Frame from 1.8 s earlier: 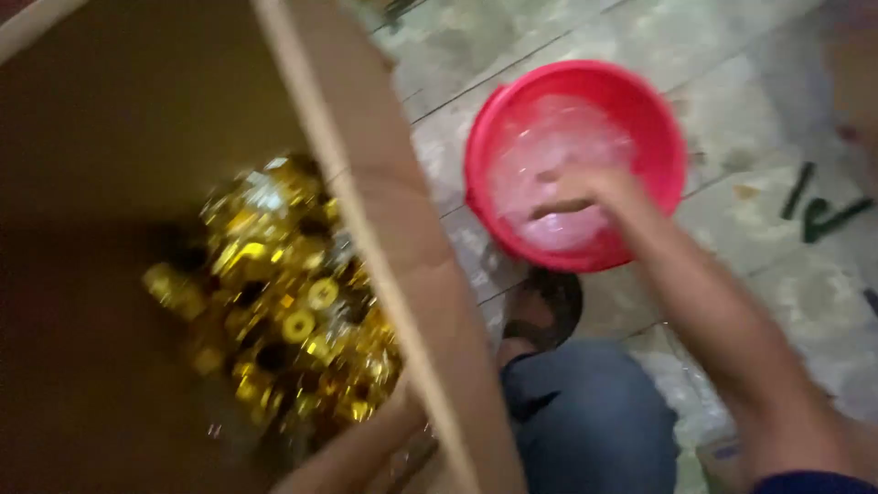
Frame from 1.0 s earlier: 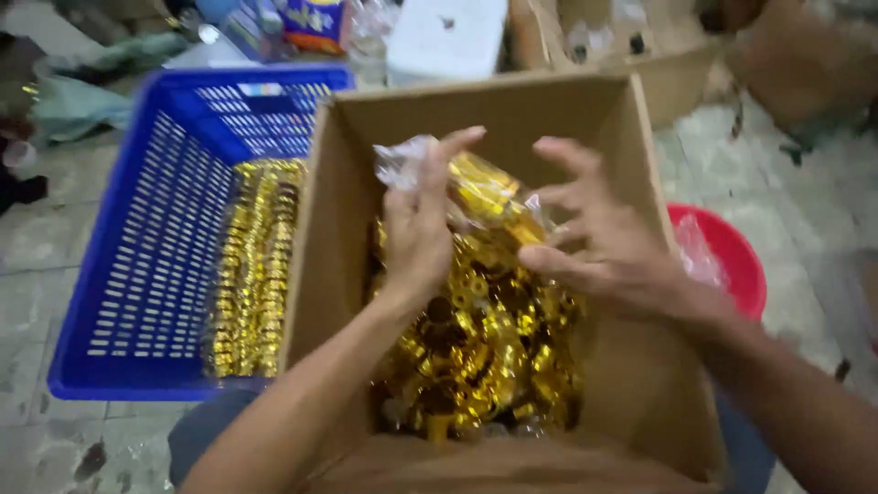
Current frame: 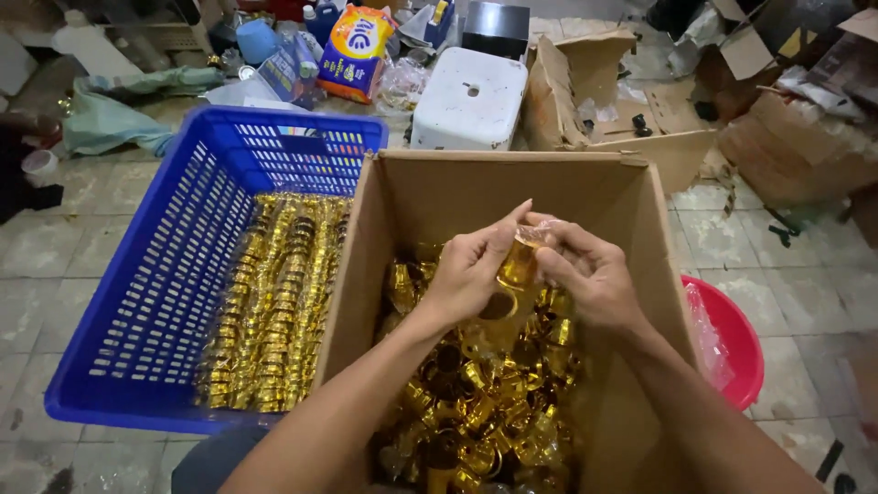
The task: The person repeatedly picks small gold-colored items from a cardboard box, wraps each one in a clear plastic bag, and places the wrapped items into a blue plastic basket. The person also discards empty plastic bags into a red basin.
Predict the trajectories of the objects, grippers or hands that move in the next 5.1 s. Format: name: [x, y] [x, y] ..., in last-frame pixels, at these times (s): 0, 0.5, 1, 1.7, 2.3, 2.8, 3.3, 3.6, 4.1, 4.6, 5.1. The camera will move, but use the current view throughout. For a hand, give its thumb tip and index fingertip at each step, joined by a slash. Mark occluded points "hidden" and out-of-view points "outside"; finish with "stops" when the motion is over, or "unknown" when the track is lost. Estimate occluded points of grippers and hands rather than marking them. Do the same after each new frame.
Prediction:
clear plastic bag: [509, 288] [533, 297] [574, 314] [496, 243] [745, 226] [670, 354] [675, 363] hidden hidden hidden hidden
gold cap: [517, 268] [533, 294] [572, 334] hidden hidden hidden hidden hidden hidden hidden hidden
clear plastic bag: hidden hidden hidden hidden hidden hidden hidden [564, 419] [581, 275] [520, 253] [560, 247]
gold cap: hidden hidden hidden hidden hidden hidden hidden hidden [590, 271] [529, 232] [560, 234]
left hand: [518, 232]/[537, 210] [527, 241]/[542, 243] [577, 305]/[581, 299] [470, 212]/[487, 213] [559, 292]/[558, 261] [503, 308]/[499, 290] [528, 445]/[580, 442] [551, 413]/[556, 419] [518, 253]/[516, 280] [511, 258]/[496, 273] [542, 301]/[536, 296]
right hand: [527, 260]/[522, 241] [554, 250]/[544, 248] [606, 225]/[586, 223] [509, 331]/[511, 337] [746, 260]/[702, 238] [624, 381]/[636, 335] [640, 376]/[641, 343] [664, 360]/[647, 322] [745, 250]/[755, 214] [583, 213]/[583, 196] [588, 222]/[552, 204]

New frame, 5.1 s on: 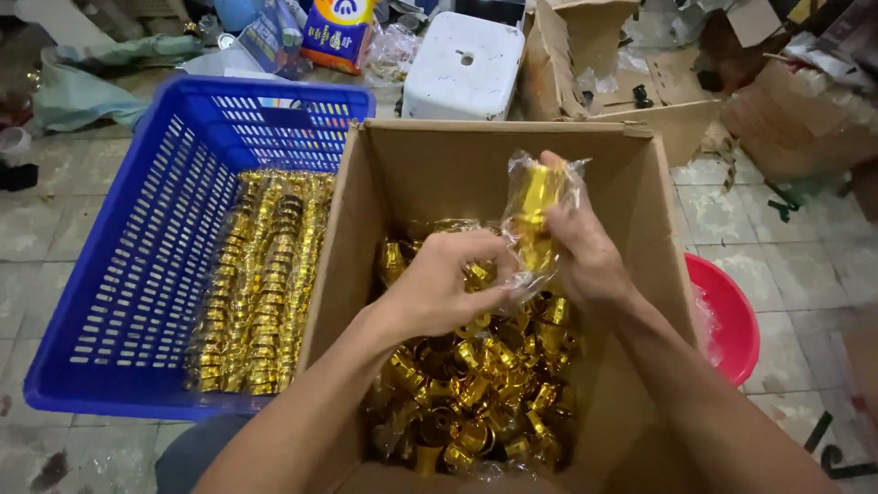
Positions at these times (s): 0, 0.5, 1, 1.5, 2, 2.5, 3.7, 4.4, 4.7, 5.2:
clear plastic bag: [538, 226] [502, 260] [495, 256] [504, 291] [518, 247] [562, 252] [659, 332] hidden hidden hidden
gold cap: [538, 213] [509, 230] [486, 244] [499, 282] [519, 265] [503, 303] hidden hidden hidden hidden
clear plastic bag: hidden hidden hidden hidden hidden hidden hidden hidden [569, 289] [540, 294]
gold cap: hidden hidden hidden hidden hidden hidden hidden hidden [553, 268] [511, 272]
left hand: [519, 284]/[513, 278] [489, 214]/[507, 196] [472, 206]/[479, 198] [486, 220]/[495, 227] [520, 267]/[529, 217] [498, 280]/[497, 283] [496, 326]/[486, 309] [516, 326]/[528, 323] [560, 254]/[551, 248] [516, 233]/[520, 220]
right hand: [567, 199]/[531, 181] [523, 230]/[504, 185] [499, 256]/[494, 201] [516, 243]/[499, 257] [565, 227]/[547, 240] [622, 184]/[603, 207] [615, 353]/[647, 321] [638, 350]/[665, 343] [664, 333]/[666, 318] [647, 238]/[629, 228]

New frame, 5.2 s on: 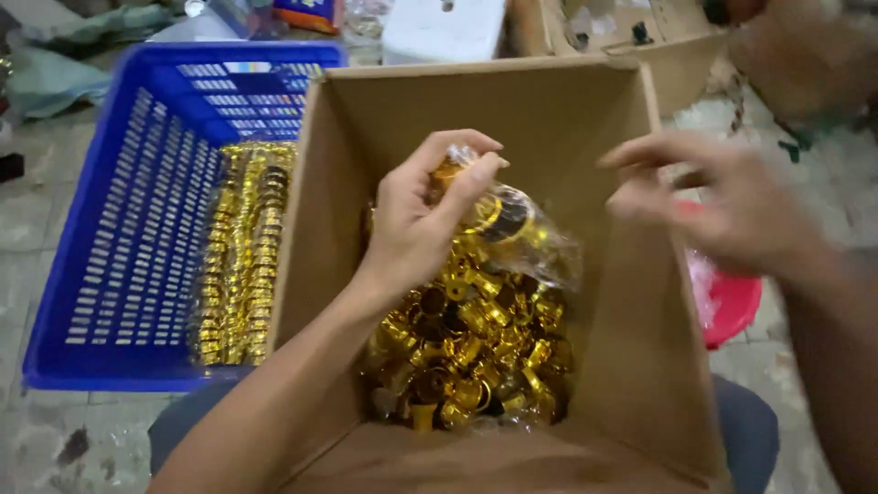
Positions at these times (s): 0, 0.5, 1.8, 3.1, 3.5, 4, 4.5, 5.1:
clear plastic bag: [519, 231] [459, 183] [479, 202] [456, 211] [466, 178] [476, 190] [479, 194] [476, 164]
gold cap: [487, 209] [452, 168] [481, 206] [451, 210] [474, 173] [476, 186] [475, 186] [418, 136]
left hand: [488, 165]/[495, 153] [453, 137]/[463, 132] [486, 173]/[491, 169] [411, 118]/[416, 134] [476, 162]/[482, 140] [456, 160]/[478, 166] [476, 157]/[477, 158] [386, 123]/[390, 124]
right hand: [638, 169]/[619, 160] [452, 248]/[449, 216] [457, 234]/[464, 198] [439, 258]/[454, 177] [463, 206]/[507, 133] [473, 189]/[476, 178] [495, 166]/[498, 162] [517, 170]/[507, 127]

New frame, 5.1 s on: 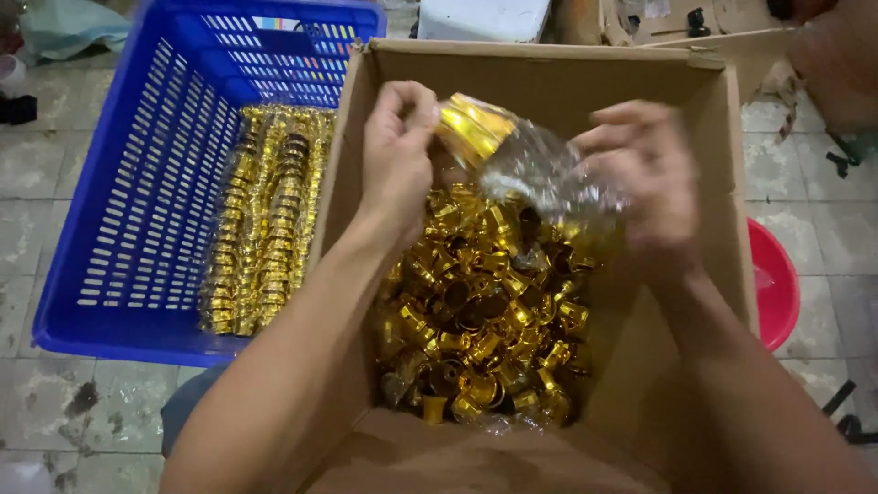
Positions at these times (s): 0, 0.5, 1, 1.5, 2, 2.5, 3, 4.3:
clear plastic bag: [535, 167] [552, 157] [575, 172] [600, 182] [628, 172] [474, 61] [603, 155] [665, 297]
gold cap: [473, 130] [482, 122] [522, 148] [548, 168] [564, 186] [654, 118] hidden hidden
left hand: [436, 111]/[441, 112] [438, 105]/[443, 114] [505, 123]/[508, 106] [526, 148]/[538, 127] [535, 184]/[545, 175] [362, 53]/[373, 50] [560, 187]/[552, 188] [505, 234]/[482, 216]
right hand: [585, 181]/[577, 129] [568, 203]/[534, 170] [562, 209]/[562, 214] [569, 197]/[580, 206] [577, 184]/[602, 162] [708, 125]/[700, 122] [550, 209]/[539, 190] [625, 298]/[639, 284]

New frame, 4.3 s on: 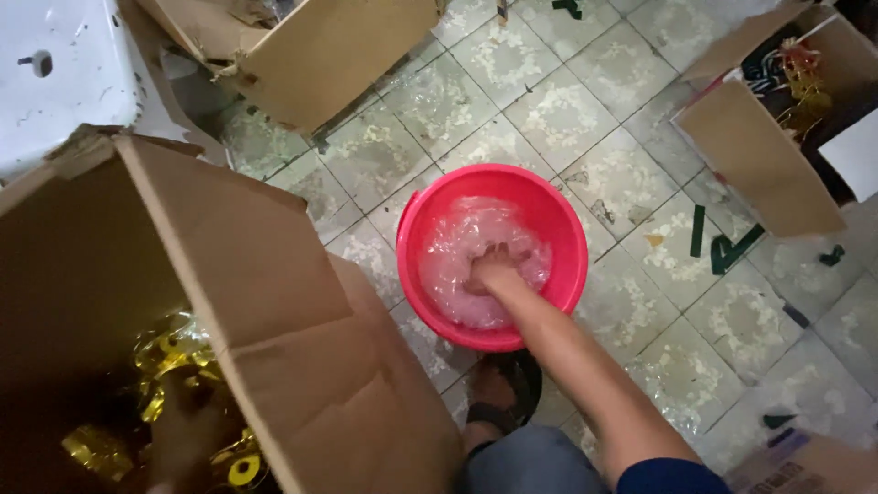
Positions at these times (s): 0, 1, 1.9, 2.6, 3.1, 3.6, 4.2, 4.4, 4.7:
left hand: [238, 381]/[207, 372] outside outside outside outside outside outside outside outside
right hand: [460, 290]/[471, 258] outside outside outside outside outside outside outside outside

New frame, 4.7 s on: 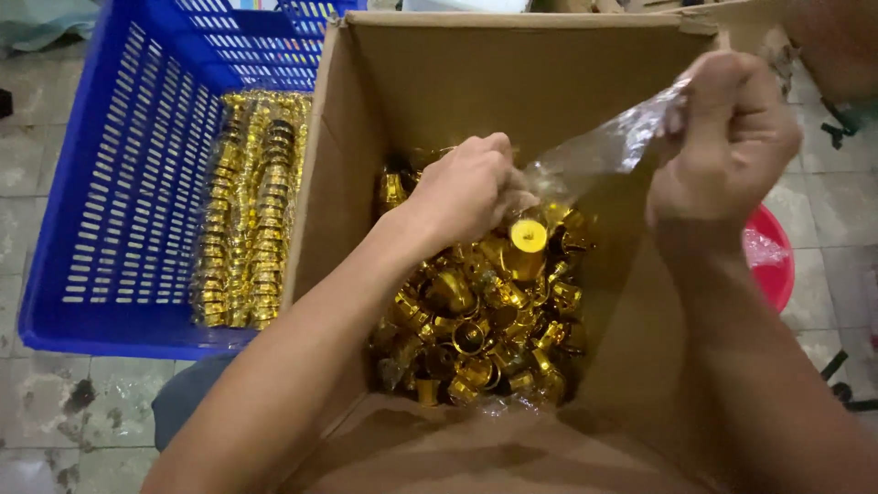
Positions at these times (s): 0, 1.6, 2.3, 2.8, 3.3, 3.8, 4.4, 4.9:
clear plastic bag: [610, 144] [643, 276] hidden hidden hidden hidden hidden hidden
clear plastic bag: hidden hidden hidden hidden hidden [554, 119] [587, 102] [590, 185]
gold cap: hidden hidden hidden hidden hidden [530, 150] [532, 88] hidden
right hand: [719, 70]/[678, 117] [648, 279]/[648, 266] [702, 266]/[692, 259] [460, 263]/[451, 251] [422, 257]/[424, 249] [575, 113]/[576, 108] [647, 49]/[625, 69] [583, 157]/[592, 155]

